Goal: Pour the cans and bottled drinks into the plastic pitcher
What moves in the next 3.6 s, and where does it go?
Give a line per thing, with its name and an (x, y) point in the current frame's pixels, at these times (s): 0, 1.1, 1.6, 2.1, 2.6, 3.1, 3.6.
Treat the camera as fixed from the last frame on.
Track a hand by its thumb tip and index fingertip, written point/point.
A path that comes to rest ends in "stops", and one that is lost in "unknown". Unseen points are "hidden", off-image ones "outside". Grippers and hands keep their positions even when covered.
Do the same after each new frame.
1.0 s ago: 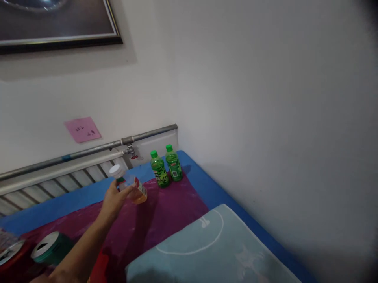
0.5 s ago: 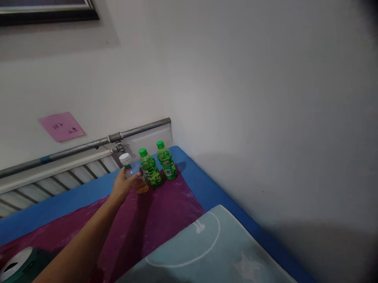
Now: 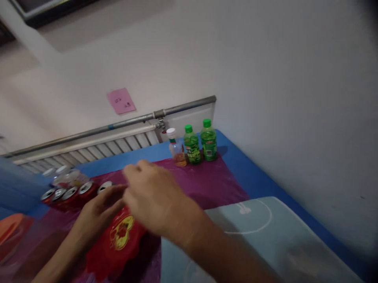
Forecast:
small bottle with white and yellow label: (73, 178) (73, 178) (73, 178) (75, 178) (101, 151) (111, 206) (120, 189)
white bottle cap: (62, 170) (62, 170) (62, 170) (70, 180) (79, 192) (93, 211) outside
left hand: (126, 196)/(125, 190) (35, 189)/(39, 187) (66, 158)/(56, 161) (82, 163)/(74, 167) (82, 143)/(82, 141) (75, 227)/(83, 203) outside/(96, 280)
right hand: (132, 186)/(129, 185) (145, 191)/(143, 187) (149, 193)/(145, 190) (151, 190)/(144, 189) (141, 188)/(139, 171) (112, 222)/(105, 198) (109, 211)/(113, 177)

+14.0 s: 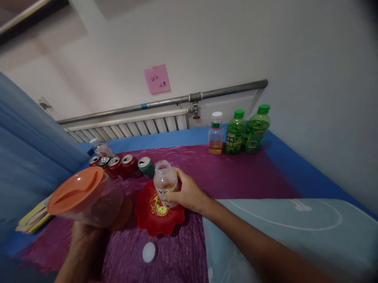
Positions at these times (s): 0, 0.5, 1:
right hand: (161, 198)/(163, 171) (160, 201)/(161, 173) (162, 205)/(161, 176)

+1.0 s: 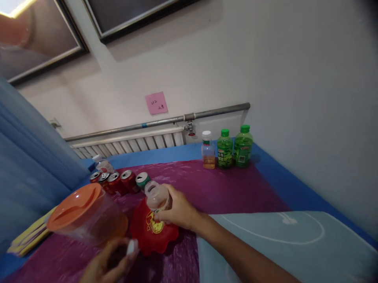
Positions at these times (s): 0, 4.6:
small bottle with white and yellow label: (159, 199) (190, 155)
small bottle with white and pink label: (103, 166) (110, 154)
white bottle cap: (97, 158) (73, 149)
right hand: (155, 218)/(156, 190) (168, 194)/(165, 173)

